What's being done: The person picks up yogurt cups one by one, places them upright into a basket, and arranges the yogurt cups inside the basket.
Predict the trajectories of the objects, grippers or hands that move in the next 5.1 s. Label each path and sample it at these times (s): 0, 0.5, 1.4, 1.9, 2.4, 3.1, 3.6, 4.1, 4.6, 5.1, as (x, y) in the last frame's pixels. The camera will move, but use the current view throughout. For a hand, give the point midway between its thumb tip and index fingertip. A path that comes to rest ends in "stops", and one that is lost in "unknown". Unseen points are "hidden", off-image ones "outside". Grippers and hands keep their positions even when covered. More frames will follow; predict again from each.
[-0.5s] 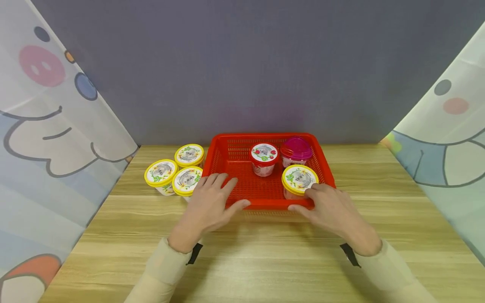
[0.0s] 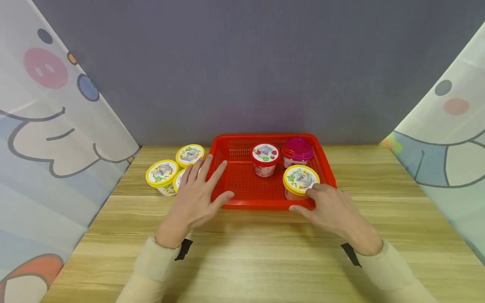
yogurt cup with yellow lid: (183, 182) (183, 182) (183, 182) (186, 184) (187, 184) (187, 185) (187, 185) (185, 181) (180, 173) (185, 164)
left hand: (228, 179) (207, 171) (194, 171) (197, 176) (198, 177) (202, 180) (206, 184) (197, 179) (191, 165) (197, 155)

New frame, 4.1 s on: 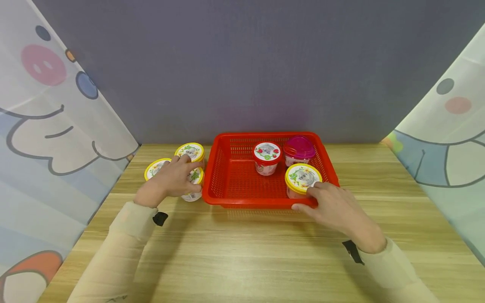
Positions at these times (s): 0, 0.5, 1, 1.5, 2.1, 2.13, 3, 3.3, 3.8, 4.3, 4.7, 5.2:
yogurt cup with yellow lid: (189, 181) (184, 173) (189, 163) (199, 156) (222, 157) (224, 157) (252, 166) (261, 172) (266, 179) stops
left hand: (198, 178) (193, 165) (199, 154) (210, 146) (234, 151) (236, 152) (268, 162) (277, 167) (284, 174) (283, 180) stops

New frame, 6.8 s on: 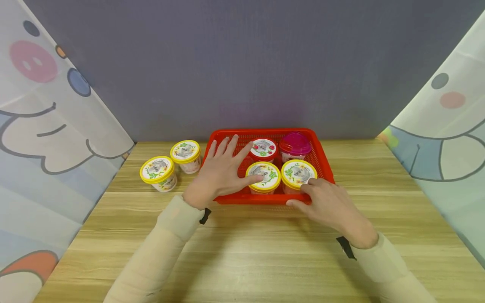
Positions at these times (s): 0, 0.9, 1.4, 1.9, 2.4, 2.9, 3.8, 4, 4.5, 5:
left hand: (256, 161) (215, 160) (192, 156) (176, 154) (172, 156) (167, 164) (166, 165) (166, 165) (165, 165) (167, 159)

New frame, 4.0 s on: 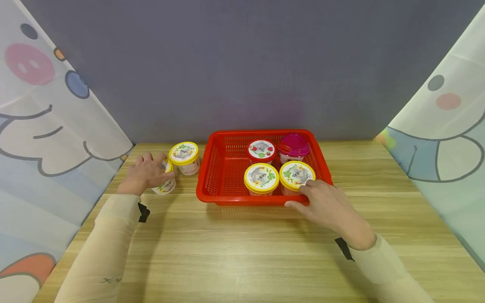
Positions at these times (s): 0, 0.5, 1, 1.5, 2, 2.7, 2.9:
yogurt cup with yellow lid: (159, 176) (158, 177) (162, 172) (167, 165) (178, 153) (204, 142) (209, 140)
left hand: (164, 167) (163, 167) (166, 161) (171, 154) (183, 145) (212, 127) (216, 124)

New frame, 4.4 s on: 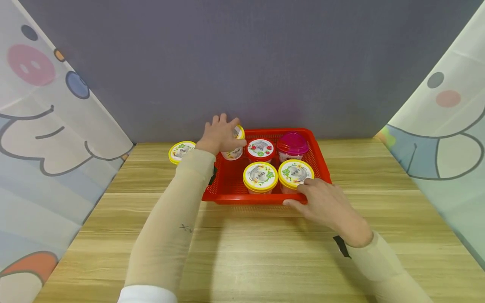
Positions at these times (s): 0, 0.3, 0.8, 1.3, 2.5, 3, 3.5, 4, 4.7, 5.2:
yogurt cup with yellow lid: (230, 142) (231, 147) (231, 154) stops
left hand: (241, 131) (243, 137) (242, 144) (243, 147) (239, 139) (226, 136) (208, 135) (194, 138) (193, 146) (194, 147)

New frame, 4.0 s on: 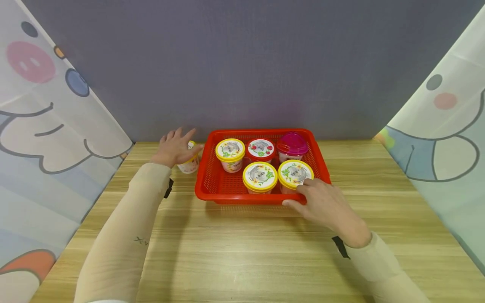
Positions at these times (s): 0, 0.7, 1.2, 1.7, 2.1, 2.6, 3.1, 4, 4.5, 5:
yogurt cup with yellow lid: (186, 157) (185, 158) (185, 158) (184, 159) (183, 160) (182, 160) (184, 158) (185, 146) (192, 140) (202, 142)
left hand: (194, 137) (193, 145) (194, 147) (195, 148) (193, 152) (191, 152) (192, 149) (193, 137) (201, 132) (213, 134)

